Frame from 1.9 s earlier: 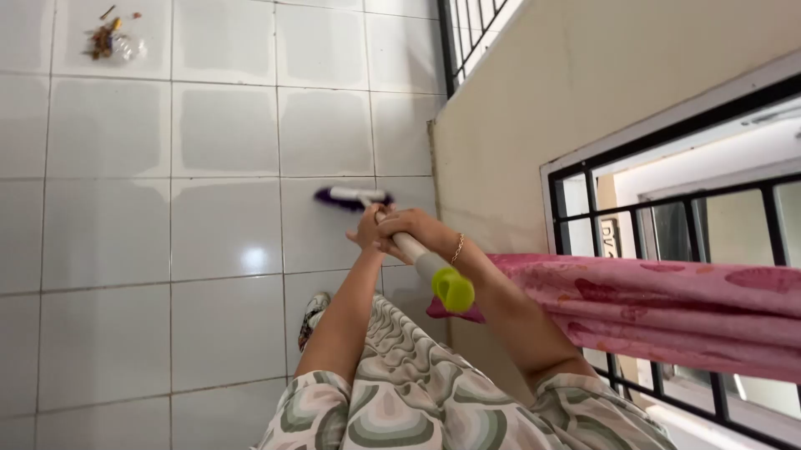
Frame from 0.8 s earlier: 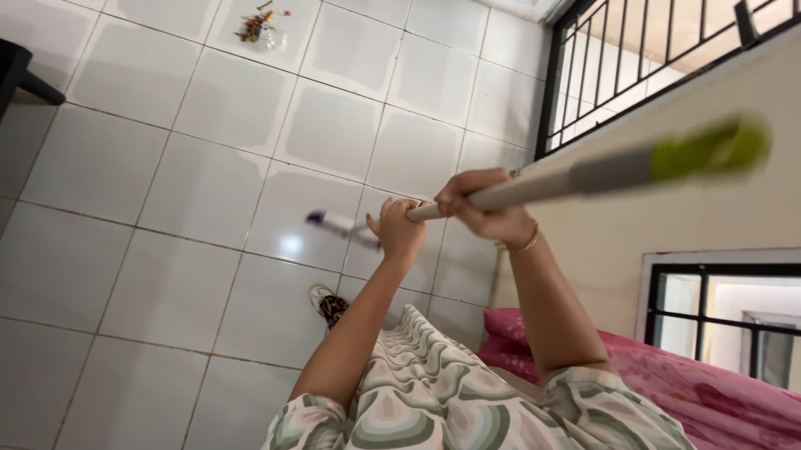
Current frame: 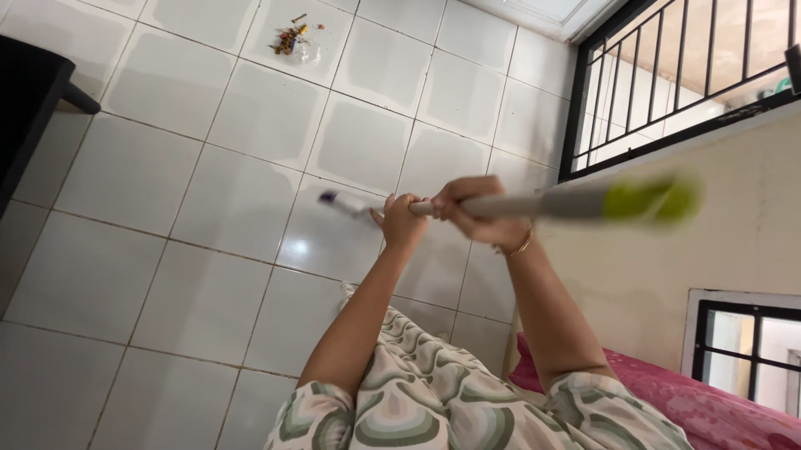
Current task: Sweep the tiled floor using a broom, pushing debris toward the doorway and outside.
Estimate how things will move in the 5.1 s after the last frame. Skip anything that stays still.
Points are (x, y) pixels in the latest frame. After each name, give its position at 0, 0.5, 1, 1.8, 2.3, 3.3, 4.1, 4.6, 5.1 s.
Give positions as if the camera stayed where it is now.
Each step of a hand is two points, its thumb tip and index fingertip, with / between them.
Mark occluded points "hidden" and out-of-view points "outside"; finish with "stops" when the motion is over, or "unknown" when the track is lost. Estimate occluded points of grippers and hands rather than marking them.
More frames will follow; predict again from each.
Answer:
broom with purple bristles and green-tipped handle: (421, 209) (395, 204) (340, 137) (358, 46) (341, 50) outside outside outside outside
left hand: (430, 202)/(422, 207) (407, 203)/(402, 202) (343, 157)/(343, 161) (364, 77)/(361, 69) (358, 80)/(359, 84) (274, 13)/(273, 16) outside outside outside
right hand: (444, 204)/(442, 211) (392, 226)/(403, 224) (365, 98)/(365, 98) outside (320, 10)/(336, 13) outside outside outside outside

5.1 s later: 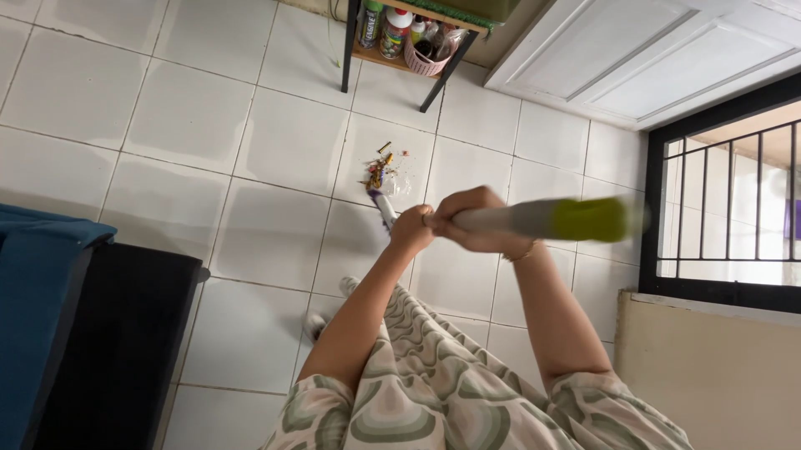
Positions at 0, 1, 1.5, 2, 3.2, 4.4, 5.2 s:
broom with purple bristles and green-tipped handle: (428, 221) (333, 132) (322, 147) (329, 63) outside (415, 32) (446, 81)
left hand: (440, 227)/(433, 221) (355, 156)/(356, 156) (330, 168)/(333, 166) (333, 100)/(335, 102) outside (411, 62)/(412, 65) (445, 109)/(436, 110)
right hand: (434, 226)/(441, 228) (314, 108)/(318, 109) (303, 127)/(305, 125) (333, 20)/(335, 22) outside (429, 1)/(428, 0) (463, 54)/(462, 55)

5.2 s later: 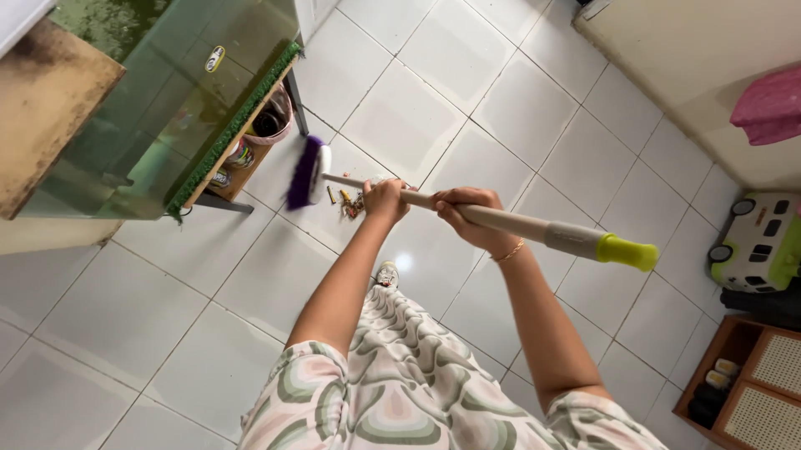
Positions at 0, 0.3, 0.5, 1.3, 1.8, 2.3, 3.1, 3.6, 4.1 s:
broom with purple bristles and green-tipped handle: (413, 198) (401, 219) (398, 231) (370, 196) (378, 148) (376, 178) (450, 289) (481, 252) (491, 273)
pile of brown wrappers and crumbs: (350, 204) (350, 204) (350, 204) (350, 204) (368, 109) (389, 131) (455, 165) (470, 155) (402, 140)
crumpled clear plastic piece: (384, 188) (384, 188) (384, 188) (384, 188) (390, 176) (406, 145) (472, 174) (495, 156) (423, 131)
left hand: (414, 190)/(406, 197) (397, 217)/(391, 216) (395, 231)/(390, 230) (371, 201)/(366, 195) (392, 157)/(386, 152) (376, 158)/(376, 167) (435, 297)/(425, 292) (473, 250)/(462, 246) (470, 269)/(468, 270)
right hand: (440, 201)/(438, 202) (439, 221)/(433, 216) (425, 236)/(421, 231) (391, 206)/(390, 202) (373, 163)/(371, 155) (353, 187)/(360, 183) (493, 264)/(491, 282) (529, 276)/(524, 283) (533, 285)/(530, 292)

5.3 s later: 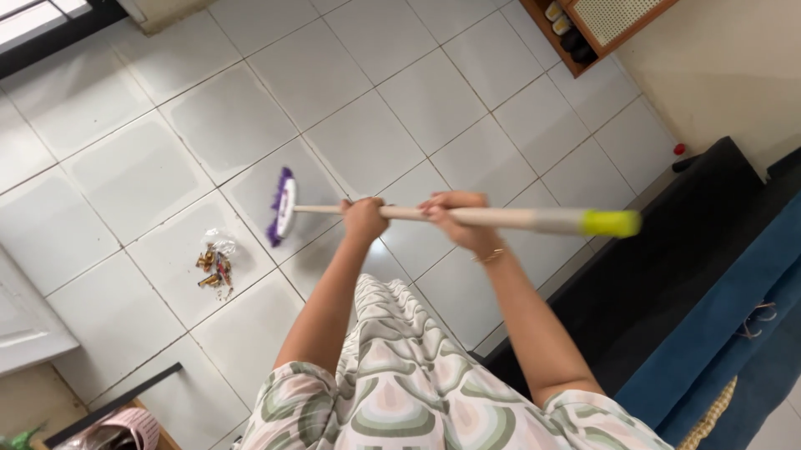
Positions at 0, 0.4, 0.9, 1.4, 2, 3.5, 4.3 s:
broom with purple bristles and green-tipped handle: (396, 212) (428, 190) (413, 149) (384, 92) (406, 15) outside outside
left hand: (390, 207)/(382, 213) (429, 193)/(428, 197) (407, 155)/(396, 163) (385, 117)/(385, 119) (411, 54)/(411, 55) outside outside
right hand: (433, 208)/(430, 213) (436, 167)/(440, 172) (460, 123)/(459, 132) (389, 46)/(391, 56) outside outside outside

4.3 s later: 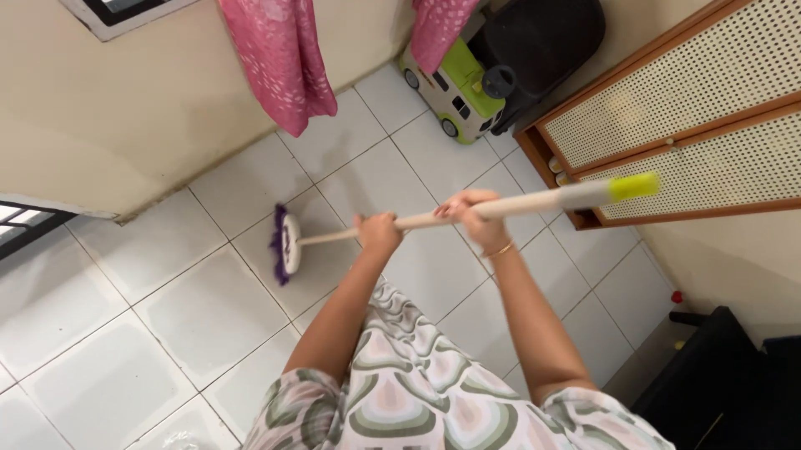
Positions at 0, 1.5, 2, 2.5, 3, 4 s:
broom with purple bristles and green-tipped handle: (408, 222) (336, 53) (269, 33) (157, 147) (81, 154) (111, 311)
left hand: (399, 229)/(394, 228) (333, 79)/(333, 78) (286, 63)/(280, 62) (188, 174)/(186, 173) (128, 154)/(133, 156) (149, 293)/(157, 293)
right hand: (453, 204)/(449, 216) outside outside (122, 100)/(134, 105) outside/(7, 120) (11, 339)/(25, 327)

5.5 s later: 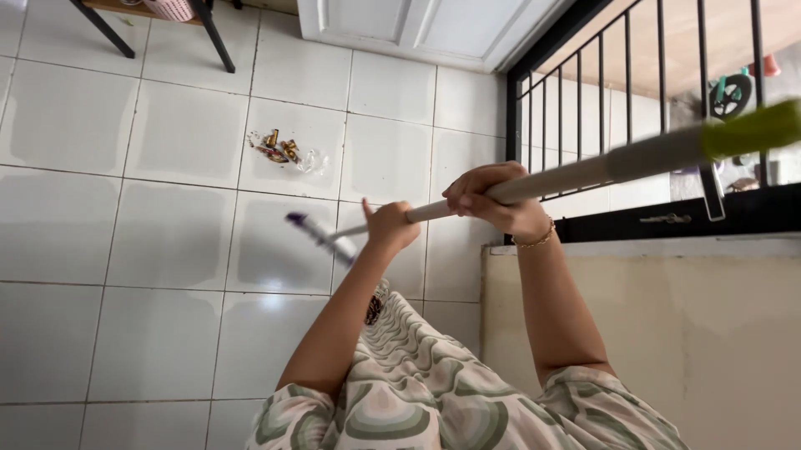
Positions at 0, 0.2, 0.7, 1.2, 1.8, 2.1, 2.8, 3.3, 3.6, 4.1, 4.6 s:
broom with purple bristles and green-tipped handle: (418, 214) (380, 215) (338, 165) (272, 161) (191, 103) (235, 117) (203, 17) outside outside outside outside
pile of brown wrappers and crumbs: (277, 149) (277, 149) (277, 149) (213, 112) (196, 90) (198, 81) (326, 108) stops
crumpled clear plastic piece: (312, 161) (312, 161) (312, 161) (225, 113) (375, 138) stops
left hand: (416, 216)/(413, 222) (382, 223)/(373, 230) (353, 173)/(355, 173) (285, 179)/(296, 177) (213, 129)/(222, 136) (257, 141)/(269, 142) (223, 58)/(231, 70) (262, 3)/(271, 6) (215, 20)/(225, 26) outside outside
right hand: (459, 205)/(466, 210) (404, 198)/(402, 198) (326, 148)/(334, 150) (251, 133)/(255, 137) (165, 47)/(168, 52) (193, 78)/(200, 80) outside outside outside outside outside

